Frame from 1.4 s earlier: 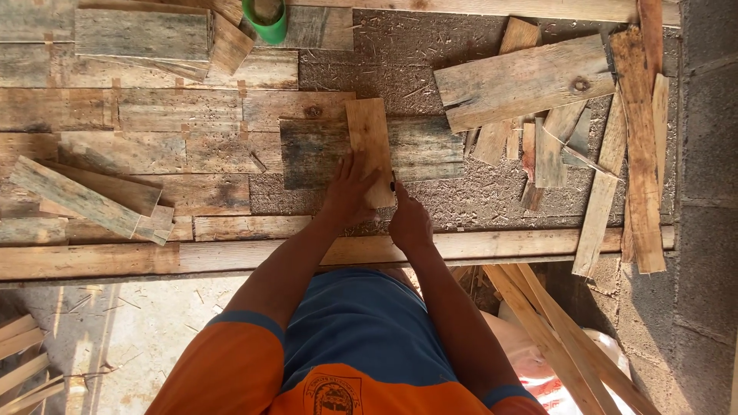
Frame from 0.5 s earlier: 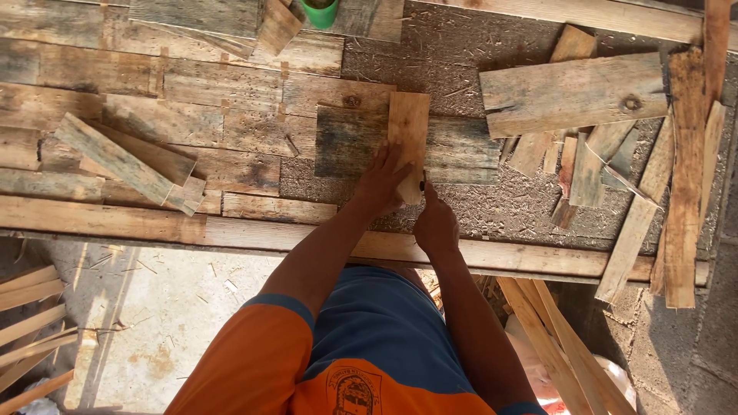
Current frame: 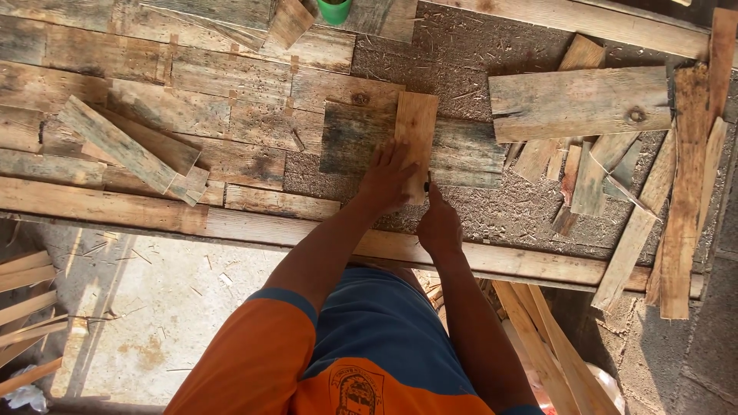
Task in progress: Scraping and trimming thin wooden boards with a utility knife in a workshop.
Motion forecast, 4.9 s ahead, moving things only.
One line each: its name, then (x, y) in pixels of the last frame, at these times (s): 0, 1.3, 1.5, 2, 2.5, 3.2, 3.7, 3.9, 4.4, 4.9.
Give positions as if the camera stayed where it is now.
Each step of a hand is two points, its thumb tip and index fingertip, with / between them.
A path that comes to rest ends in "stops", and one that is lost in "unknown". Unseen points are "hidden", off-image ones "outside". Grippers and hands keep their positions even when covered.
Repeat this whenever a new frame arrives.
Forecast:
red utility knife: (428, 186) (428, 186) (428, 185) (427, 183) (427, 184) (427, 184) (426, 187) (426, 188) (424, 210) (434, 142)
left hand: (407, 200)/(418, 162) (410, 193)/(410, 154) (409, 194)/(414, 152) (409, 210)/(415, 149) (409, 209)/(414, 148) (410, 209)/(415, 149) (417, 193)/(417, 149) (418, 190)/(415, 151) (418, 189)/(412, 154) (415, 196)/(416, 142)
right hand: (432, 215)/(433, 183) (430, 215)/(434, 182) (430, 215)/(434, 183) (429, 215)/(433, 181) (431, 215)/(435, 180) (431, 215)/(432, 181) (430, 216)/(433, 181) (429, 217)/(430, 183) (429, 237)/(432, 204) (436, 164)/(443, 138)

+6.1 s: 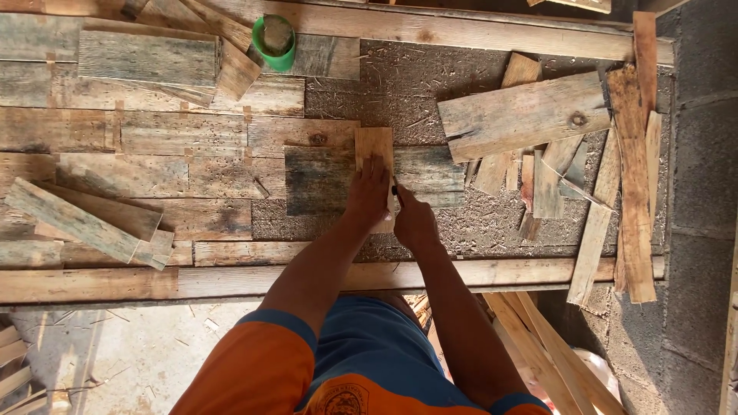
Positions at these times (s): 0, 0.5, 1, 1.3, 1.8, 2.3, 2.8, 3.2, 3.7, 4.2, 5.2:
red utility knife: (395, 189) (397, 218) (400, 232) (396, 168) (388, 157) (384, 168) (384, 184) (385, 212) (398, 214) (387, 157) (418, 216)
right hand: (405, 216)/(399, 187) (403, 242)/(399, 214) (409, 254)/(405, 226) (402, 190)/(402, 161) (402, 180)/(400, 153) (400, 192)/(398, 163) (402, 218)/(397, 187) (404, 243)/(400, 211) (410, 239)/(409, 210) (400, 181)/(401, 153) (421, 229)/(425, 222)

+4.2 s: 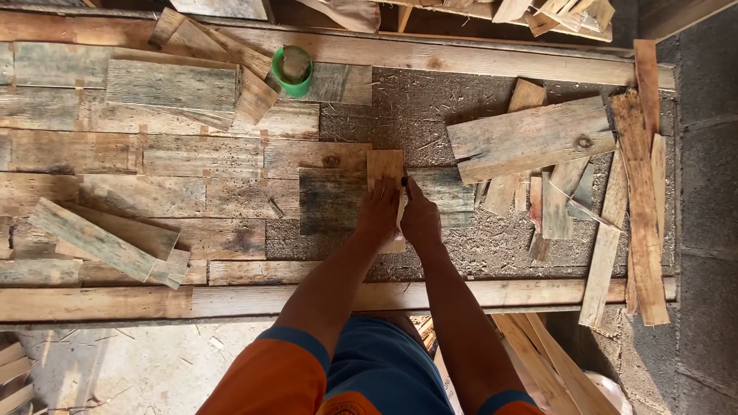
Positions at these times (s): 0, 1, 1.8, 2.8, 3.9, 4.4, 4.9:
red utility knife: (405, 181) (433, 238) (494, 255) stops
dark stained thin board: (386, 199) (385, 203) (381, 204) (382, 202) (385, 202) (342, 203) (341, 200)
dark squarish wood offcut: hidden hidden hidden hidden hidden (441, 209) (457, 188)
right hand: (411, 204)/(413, 177) (432, 250)/(435, 244) (467, 192)/(463, 181) (459, 181)/(470, 173) (448, 173)/(460, 174) (468, 202)/(476, 198) (492, 203)/(495, 196)

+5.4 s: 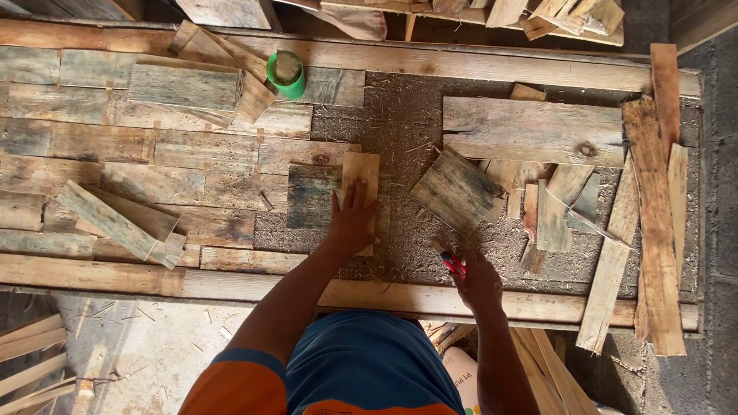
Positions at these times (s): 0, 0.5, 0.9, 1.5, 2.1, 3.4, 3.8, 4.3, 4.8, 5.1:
red utility knife: (453, 264) (408, 216) (384, 191) (388, 224) (436, 252) stops
dark squarish wood offcut: (457, 191) (457, 191) (457, 191) (457, 191) (450, 193) (427, 184) (271, 218) (108, 199) outside hidden
left hand: (379, 243)/(380, 197) (373, 240)/(377, 196) (370, 239)/(376, 197) (370, 236)/(375, 196) (372, 235)/(370, 196) (359, 251)/(348, 229) (256, 253)/(258, 236) (99, 220)/(98, 217) outside outside
right hand: (449, 278)/(461, 259) (411, 228)/(422, 206) (397, 221)/(398, 186) (396, 249)/(397, 224) (466, 223)/(489, 217) (457, 189)/(456, 177) (301, 209)/(297, 199) (276, 228)/(279, 220) (350, 246)/(356, 241) (346, 245)/(353, 239)

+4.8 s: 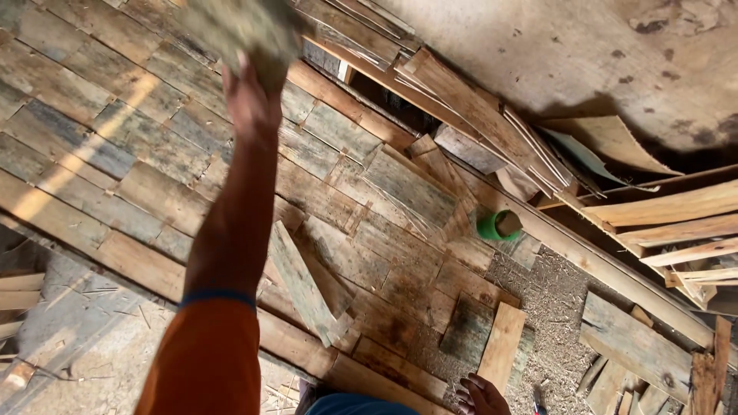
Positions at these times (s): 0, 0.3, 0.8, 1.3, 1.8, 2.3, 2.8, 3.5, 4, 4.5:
red utility knife: (539, 401) (539, 401) (539, 401) outside outside stops
small light tan wooden board: (500, 349) (500, 349) (500, 349) (500, 349) (515, 359) (518, 353) (546, 358) outside (574, 403) (541, 353)
dark stained thin board: (480, 335) (480, 335) (480, 335) (480, 335) (494, 341) (492, 340) (493, 325) (472, 307) (519, 337) (511, 326)
left hand: (242, 65)/(256, 78) (283, 59)/(253, 74) (374, 270)/(366, 262) (422, 353)/(412, 343) (456, 352)/(451, 337) (463, 356)/(451, 341) (461, 324)/(458, 316) (462, 326)/(437, 305) (512, 330)/(509, 296) (498, 327)/(498, 315)
right hand: (473, 383)/(470, 375) (474, 382)/(471, 374) (480, 407)/(489, 395) outside/(559, 407) (494, 404)/(537, 386) (499, 407)/(541, 390) (539, 402)/(537, 399) outside outside (550, 398)/(549, 388)

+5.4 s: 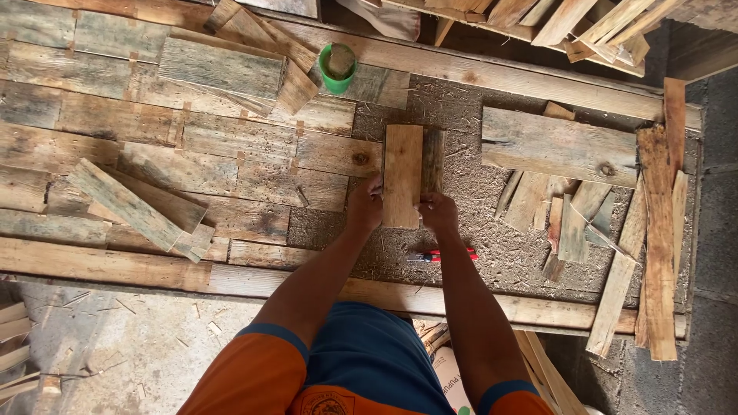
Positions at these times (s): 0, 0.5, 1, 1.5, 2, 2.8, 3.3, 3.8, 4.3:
left hand: (375, 196)/(378, 174) (380, 195)/(383, 176) (377, 198)/(379, 176) (373, 193)/(379, 174) (375, 189)/(378, 173) (386, 196)/(386, 183) (382, 198)/(381, 192) (380, 196)/(378, 196) (380, 201)/(384, 188)

